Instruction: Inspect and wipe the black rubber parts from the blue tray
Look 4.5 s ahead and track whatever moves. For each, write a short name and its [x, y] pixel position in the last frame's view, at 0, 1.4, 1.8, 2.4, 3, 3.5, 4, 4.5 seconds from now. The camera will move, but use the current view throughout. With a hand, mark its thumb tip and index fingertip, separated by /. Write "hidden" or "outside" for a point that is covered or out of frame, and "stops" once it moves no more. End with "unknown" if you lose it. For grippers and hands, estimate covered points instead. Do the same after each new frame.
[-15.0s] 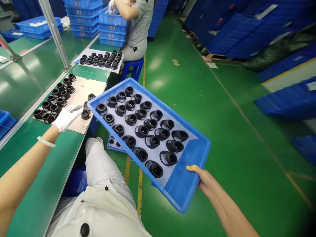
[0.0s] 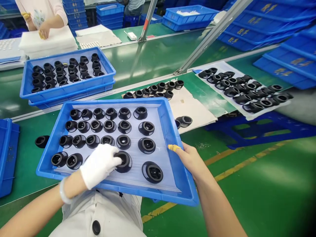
black rubber part: [123, 161] [34, 157] stops
black rubber part: hidden hidden hidden [80, 155] [128, 172] [127, 173] [128, 172] [128, 171]

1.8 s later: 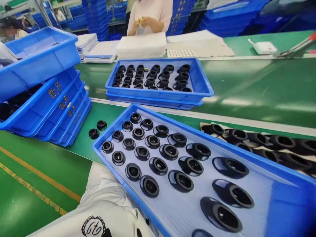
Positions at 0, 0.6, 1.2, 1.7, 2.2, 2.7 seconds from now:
blue plastic tray of black rubber parts: hidden hidden [173, 176] [177, 182] [182, 180] [176, 175]
black rubber part: hidden [147, 167] [182, 223] [175, 218] stops

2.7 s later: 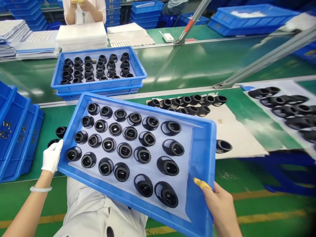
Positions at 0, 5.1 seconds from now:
left hand: [63, 142]/[63, 147] [68, 139]/[62, 132]

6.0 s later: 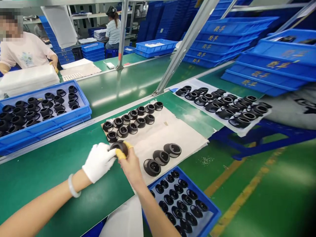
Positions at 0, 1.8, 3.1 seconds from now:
blue plastic tray of black rubber parts: [37, 113] [46, 112] [31, 195]
black rubber part: [119, 149] hidden [129, 177]
left hand: [111, 155]/[114, 153] outside outside
right hand: [118, 149]/[122, 141] [96, 111]/[98, 109] [108, 195]/[116, 193]

